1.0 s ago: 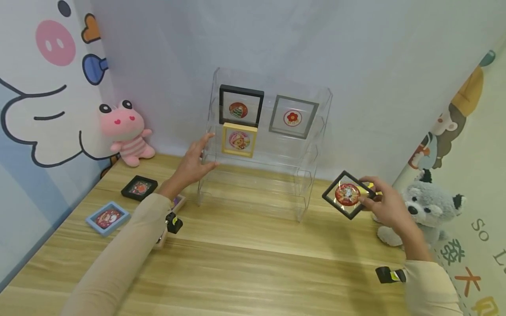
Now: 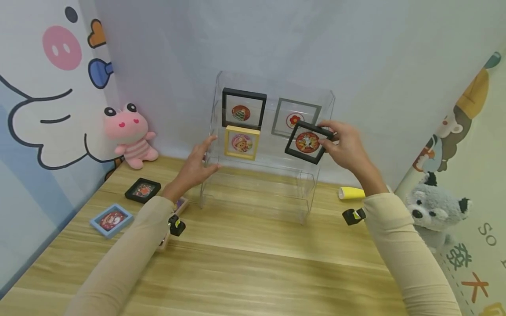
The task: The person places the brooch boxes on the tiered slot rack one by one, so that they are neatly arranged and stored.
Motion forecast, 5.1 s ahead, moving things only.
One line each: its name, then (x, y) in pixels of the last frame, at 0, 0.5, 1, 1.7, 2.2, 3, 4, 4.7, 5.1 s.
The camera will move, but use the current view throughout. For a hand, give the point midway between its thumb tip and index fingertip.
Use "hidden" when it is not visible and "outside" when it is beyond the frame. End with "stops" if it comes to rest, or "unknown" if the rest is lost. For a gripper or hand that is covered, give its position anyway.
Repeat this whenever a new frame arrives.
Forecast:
black brooch box with red and gold badge: (308, 142) (291, 139) (287, 145) (288, 152) stops
right hand: (312, 135) (293, 131) (289, 136) (292, 143) (295, 142) (311, 155) (304, 172) (303, 168) (304, 167)

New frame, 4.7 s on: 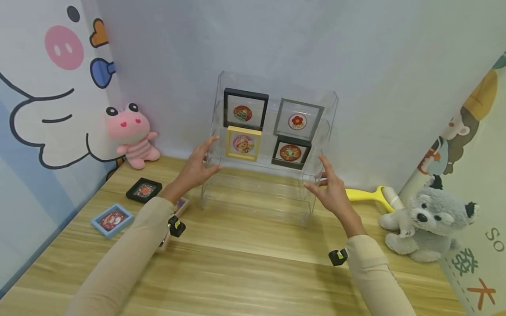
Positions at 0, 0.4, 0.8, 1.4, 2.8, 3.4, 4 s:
left hand: (219, 152) (220, 153) (213, 154) (190, 184) (180, 205) (180, 201) (181, 197)

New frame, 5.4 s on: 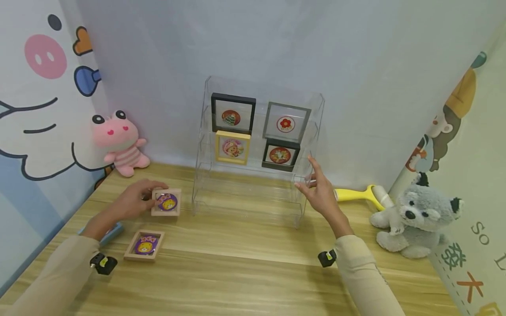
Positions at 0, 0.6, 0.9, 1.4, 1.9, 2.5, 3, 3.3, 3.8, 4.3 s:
pale pink brooch box with purple badge: (166, 202) (181, 188) (203, 183) (227, 175) (233, 173) (230, 177) stops
left hand: (165, 193) (179, 180) (199, 176) (223, 169) (227, 167) (227, 171) (225, 171) (218, 169) (170, 165) (149, 185)

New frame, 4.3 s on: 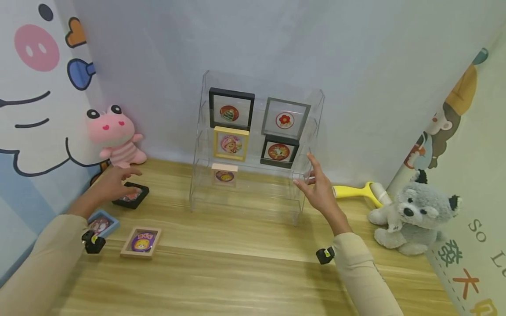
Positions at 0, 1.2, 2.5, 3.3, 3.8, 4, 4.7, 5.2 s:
small black brooch box with orange badge: (131, 195) (135, 193) (137, 188) (142, 187) (161, 186) (172, 185) (240, 188) (261, 181)
left hand: (145, 182) (139, 191) (139, 186) (142, 182) (160, 181) (171, 179) (235, 181) (257, 175)

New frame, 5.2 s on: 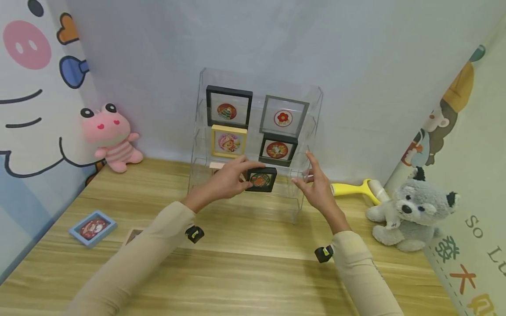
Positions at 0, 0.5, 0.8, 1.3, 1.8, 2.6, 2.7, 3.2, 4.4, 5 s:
small black brooch box with orange badge: (260, 180) (266, 175) (269, 175) (271, 179) stops
left hand: (255, 174) (262, 170) (265, 170) (267, 171) (263, 172) (226, 169) (213, 175) (173, 205) (145, 237) (149, 233)

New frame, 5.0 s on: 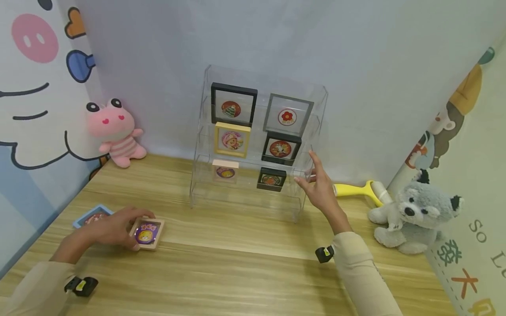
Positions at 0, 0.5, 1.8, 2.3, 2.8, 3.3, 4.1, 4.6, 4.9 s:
pale pink brooch box with purple badge: (146, 233) (156, 222) (177, 212) (204, 208) (229, 199) (250, 197) (264, 200) (267, 204) (267, 206)
left hand: (152, 229) (159, 216) (175, 205) (200, 200) (224, 193) (244, 192) (258, 195) stops

